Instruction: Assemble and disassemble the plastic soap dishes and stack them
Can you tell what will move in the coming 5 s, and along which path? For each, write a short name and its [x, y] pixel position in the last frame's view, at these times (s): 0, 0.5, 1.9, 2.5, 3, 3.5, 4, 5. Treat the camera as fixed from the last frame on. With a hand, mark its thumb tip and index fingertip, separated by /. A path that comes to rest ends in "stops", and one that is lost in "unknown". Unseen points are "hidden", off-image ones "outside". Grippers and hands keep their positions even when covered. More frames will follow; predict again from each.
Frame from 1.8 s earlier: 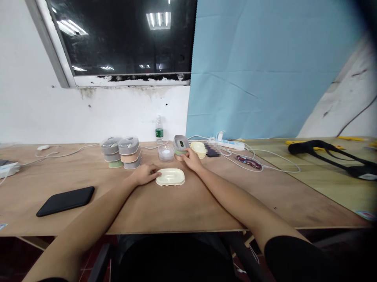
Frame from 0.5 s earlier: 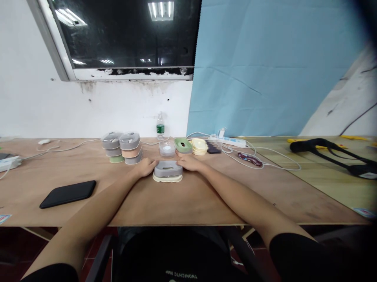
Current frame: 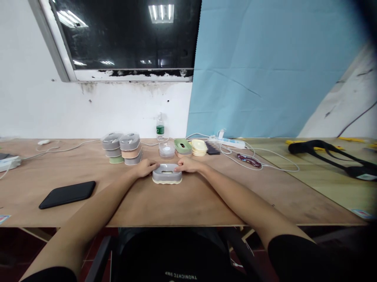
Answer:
clear soap dish lid: [167, 147] [167, 147] [168, 149] [170, 147] [168, 149] [163, 154] [163, 160] [163, 163]
left hand: [161, 165]/[159, 170] [160, 167]/[159, 167] [157, 163]/[157, 166] [156, 163]/[157, 166] [157, 162]/[157, 167] [155, 158]/[151, 145] [155, 158]/[154, 151] [155, 159]/[154, 157]
right hand: [174, 172]/[185, 167] [172, 167]/[180, 167] [175, 158]/[175, 155] stops

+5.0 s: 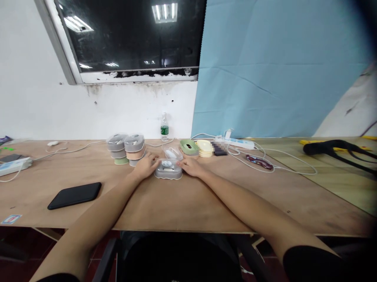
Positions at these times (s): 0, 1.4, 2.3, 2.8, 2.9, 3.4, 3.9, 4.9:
gray slotted soap dish tray: [168, 171] [155, 156] stops
clear soap dish lid: [168, 165] [155, 153] stops
cream soap dish base: hidden [204, 144] [203, 147] [197, 132] [179, 143] [171, 154] [168, 160] [176, 178]
left hand: [160, 160]/[159, 158] [159, 167]/[160, 155] [160, 168]/[160, 155] [161, 167]/[159, 152] [161, 165]/[157, 147] [161, 162]/[156, 147] [157, 159]/[156, 150] [166, 170]/[165, 169]
right hand: [176, 163]/[185, 171] [206, 148]/[206, 143] [203, 148]/[207, 145] [196, 148]/[192, 145] [185, 156]/[180, 153] [180, 164]/[171, 161] [179, 166]/[173, 161] [189, 155]/[191, 150]

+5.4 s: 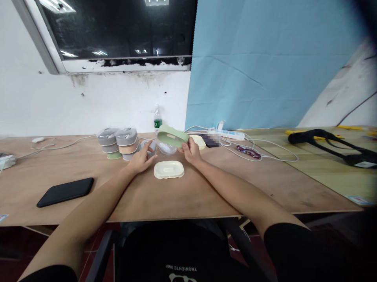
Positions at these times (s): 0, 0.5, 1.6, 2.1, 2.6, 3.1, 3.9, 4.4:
green slotted soap dish tray: [172, 137] [169, 156] [168, 167] stops
clear soap dish lid: [167, 148] [167, 148] [169, 146] [169, 141] [166, 154] [167, 160] stops
left hand: [156, 156]/[152, 140] [158, 160]/[157, 149] [159, 160]/[159, 164] [155, 153]/[150, 138] [156, 153]/[156, 148] [159, 157]/[161, 160] [162, 165]/[161, 156] [165, 181]/[169, 156]
right hand: [183, 143]/[183, 143] [178, 144]/[181, 156] [175, 155]/[175, 153] [181, 142]/[182, 146] [175, 148]/[181, 158] [174, 156]/[183, 162] [174, 156]/[181, 160] [176, 147]/[182, 157]

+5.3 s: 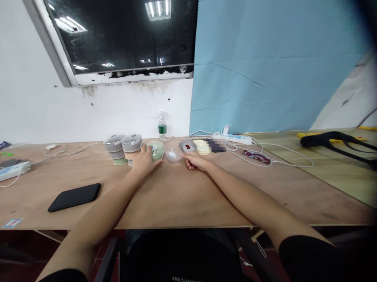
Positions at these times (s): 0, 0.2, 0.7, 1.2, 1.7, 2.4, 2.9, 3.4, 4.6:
cream soap dish base: [203, 146] [203, 146] [199, 144] [200, 144] [198, 130] [180, 175] [175, 177] [174, 177] [172, 182]
gray slotted soap dish tray: [188, 146] [188, 146] [188, 146] [188, 146] [188, 146] [186, 147] [186, 145] [175, 146] [171, 173]
left hand: [163, 160]/[152, 147] [162, 158]/[152, 146] [158, 156]/[155, 146] [167, 174]/[168, 170] [167, 171]/[166, 152] [168, 173]/[169, 169] [164, 170]/[168, 170] [162, 160]/[156, 145] [163, 167]/[162, 169]
right hand: [179, 154]/[186, 160] [179, 154]/[186, 160] [203, 142]/[202, 145] [199, 152]/[199, 150] [198, 142]/[199, 138] [190, 150]/[186, 148] [190, 153]/[188, 148] [185, 154]/[185, 149] [180, 160]/[180, 160]

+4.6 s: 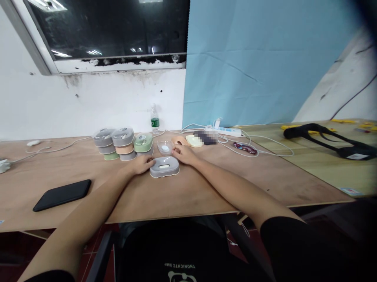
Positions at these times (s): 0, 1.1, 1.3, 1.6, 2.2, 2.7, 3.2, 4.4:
gray slotted soap dish tray: [164, 166] [164, 166] [164, 166] [166, 168] [166, 168] [168, 163] [145, 138] [143, 137]
clear soap dish lid: [166, 146] [163, 151] [163, 155] [166, 162] [166, 162] [167, 158] [145, 133] [142, 133]
left hand: [156, 161]/[155, 163] [152, 151]/[150, 144] [152, 151]/[152, 144] [156, 154]/[155, 162] [158, 157]/[159, 159] [162, 176]/[163, 151] [150, 150]/[137, 131] [143, 142]/[133, 130]
right hand: [173, 153]/[173, 153] [175, 150]/[176, 153] [175, 149]/[182, 156] [172, 156]/[182, 159] [171, 156]/[181, 160] [174, 148]/[182, 155] [179, 141]/[183, 151] [178, 143]/[182, 151]

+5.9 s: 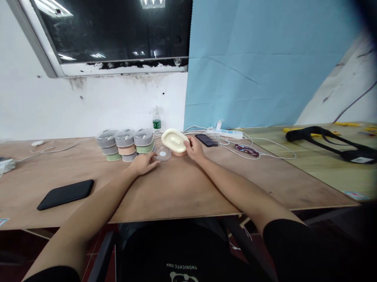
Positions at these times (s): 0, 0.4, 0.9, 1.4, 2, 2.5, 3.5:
cream soap dish base: [175, 141] [166, 163] [168, 168] stops
peach slotted soap dish tray: [179, 153] [179, 153] [179, 153] [179, 145] stops
right hand: [185, 141]/[184, 140] [170, 163]/[172, 163] [171, 162]/[170, 157] [175, 156]/[173, 148] [182, 151]/[184, 151] stops

